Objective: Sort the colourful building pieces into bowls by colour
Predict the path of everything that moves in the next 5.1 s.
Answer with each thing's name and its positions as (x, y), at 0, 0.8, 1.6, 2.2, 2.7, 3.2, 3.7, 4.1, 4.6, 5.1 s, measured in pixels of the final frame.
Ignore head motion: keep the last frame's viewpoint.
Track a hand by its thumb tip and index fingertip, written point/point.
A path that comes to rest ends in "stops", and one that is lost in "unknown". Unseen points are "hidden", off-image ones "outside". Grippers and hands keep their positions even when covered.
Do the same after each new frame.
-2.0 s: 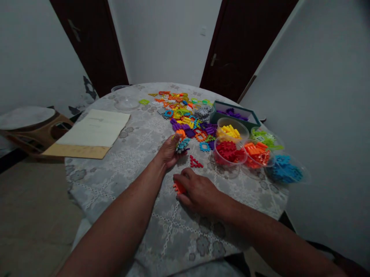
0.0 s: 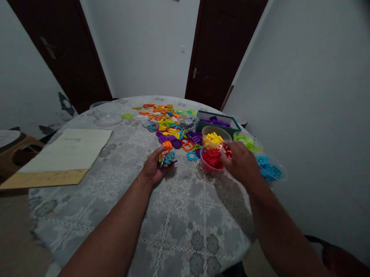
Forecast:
red triangle piece: (227, 151) (222, 151) (217, 150) stops
flat purple piece: (172, 163) (172, 163) (179, 164) (177, 167) (209, 122) hidden hidden hidden hidden hidden
grey square piece: hidden hidden hidden hidden (172, 162) (169, 165) (169, 164) (197, 149) (192, 116) hidden
blue lattice square piece: (168, 158) (169, 158) (169, 161) (169, 159) (173, 160) (177, 160) (175, 163) (173, 165) (170, 166) (168, 165)
left hand: (165, 148)/(168, 149) (165, 148)/(168, 149) (167, 150)/(172, 153) (168, 151)/(173, 154) (168, 150)/(171, 151) (166, 148)/(174, 151) (166, 149)/(173, 151) (166, 149)/(173, 151) (165, 151)/(171, 153) (160, 148)/(171, 148)
right hand: (222, 154)/(221, 148) (223, 146)/(221, 148) (177, 169)/(172, 155) (180, 169)/(175, 166) (213, 129)/(210, 128) (176, 165)/(173, 155) (171, 169)/(167, 156) (195, 154)/(192, 143) (194, 116)/(193, 110) (174, 155)/(171, 151)

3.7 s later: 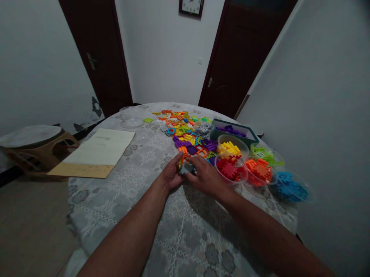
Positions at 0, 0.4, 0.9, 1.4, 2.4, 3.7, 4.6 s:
grey square piece: (186, 168) (214, 157) (208, 123) hidden hidden hidden hidden
blue lattice square piece: (190, 168) (188, 169) (186, 171) (184, 169) (263, 169) (286, 177) (286, 177)
grey gear piece: hidden hidden hidden hidden (187, 169) (193, 173) (203, 176)
lime green gear piece: (180, 164) (180, 163) (178, 165) (176, 162) (176, 162) (182, 166) (184, 170)
left hand: (184, 153)/(190, 156) (184, 153)/(190, 156) (182, 155)/(187, 157) (178, 152)/(188, 153) (180, 158)/(184, 154) (186, 158)/(193, 160) (189, 161)/(191, 162)
right hand: (188, 174)/(185, 161) (213, 161)/(210, 150) (211, 123)/(210, 118) (191, 160)/(189, 156) (265, 177)/(267, 167) (231, 197)/(223, 182) (208, 182)/(201, 177)

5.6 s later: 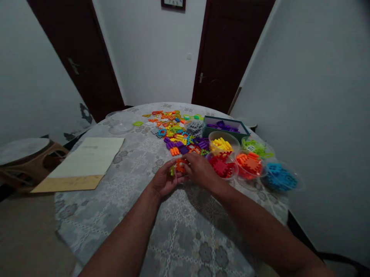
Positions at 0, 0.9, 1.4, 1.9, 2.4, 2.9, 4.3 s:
orange ring piece: (180, 165) (251, 162) hidden hidden hidden hidden hidden
lime green gear piece: (172, 171) (181, 168) (182, 169) (216, 149) (248, 144) hidden hidden
left hand: (177, 161)/(184, 159) (179, 166)/(182, 160) (182, 169)/(186, 159) (182, 164)/(190, 165) (180, 164)/(188, 165) (173, 161)/(173, 160) (178, 144)/(174, 139)
right hand: (186, 164)/(182, 161) (255, 158)/(251, 156) (192, 177)/(184, 170) (221, 151)/(217, 149) (253, 141)/(253, 139) (172, 215)/(171, 214) (163, 218)/(167, 215)

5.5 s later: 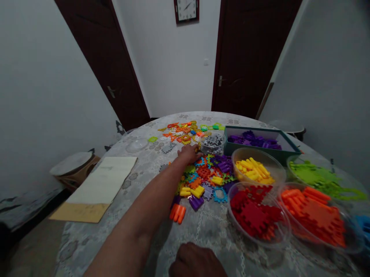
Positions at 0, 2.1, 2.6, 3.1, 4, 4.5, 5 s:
heap of mixed colourful building pieces: (199, 178) (191, 196) (194, 198) (191, 203) (187, 210) (184, 214) (190, 213)
left hand: (203, 154)/(198, 148) (186, 167)/(185, 161) (205, 163)/(205, 157) (197, 179)/(198, 175) unknown

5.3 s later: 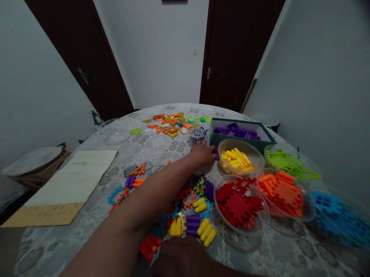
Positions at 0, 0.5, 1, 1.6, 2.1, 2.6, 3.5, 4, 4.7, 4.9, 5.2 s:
heap of mixed colourful building pieces: (177, 205) (174, 205) (171, 206) (164, 211) (164, 206) stops
clear bowl of grey pieces: (199, 135) (199, 135) (199, 135) (199, 135) (201, 136) (202, 150) (206, 169) stops
yellow ribbed piece: (206, 232) (206, 232) (206, 232) (206, 232) (206, 232) (206, 232) (206, 232) (206, 232) (206, 232) (206, 240) (207, 218)
left hand: (216, 156)/(213, 149) (213, 163)/(214, 151) (202, 176)/(206, 172) (189, 189)/(193, 187) (196, 146)/(195, 136) (196, 161)/(193, 156) (186, 177)/(191, 166) (193, 178)/(194, 173) (171, 188)/(178, 175) (152, 206)/(159, 193) (143, 213)/(150, 206)
right hand: outside/(162, 273) outside/(164, 275) outside outside outside outside outside outside outside (200, 269)/(191, 250) (204, 242)/(204, 222)

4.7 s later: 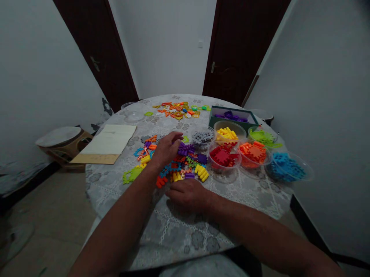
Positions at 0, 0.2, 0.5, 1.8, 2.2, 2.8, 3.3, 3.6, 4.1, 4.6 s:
yellow ribbed piece: (202, 173) (200, 177) (201, 172) (238, 132) hidden hidden hidden hidden hidden hidden
yellow ribbed piece: (177, 177) (177, 177) (177, 177) (177, 177) (177, 177) (176, 179) (233, 128) (224, 133) hidden hidden
yellow ribbed piece: (145, 161) (145, 161) (145, 161) (145, 161) (147, 163) (149, 166) (148, 159) (146, 160) (149, 163) (164, 156)
left hand: (179, 142)/(184, 136) (169, 146)/(172, 142) (163, 152)/(166, 151) (148, 166)/(149, 152) (151, 177)/(152, 157) (152, 170)/(156, 158) (147, 162)/(150, 151) (143, 161)/(148, 150) (145, 158)/(147, 146) (139, 183)/(140, 163)
right hand: (172, 197)/(173, 197) (195, 178)/(190, 173) (198, 177)/(199, 168) (239, 129)/(238, 122) (195, 166)/(190, 161) (178, 183)/(173, 176) (231, 132)/(231, 129) (228, 130)/(228, 125) (146, 168)/(144, 157) (163, 158)/(161, 154)

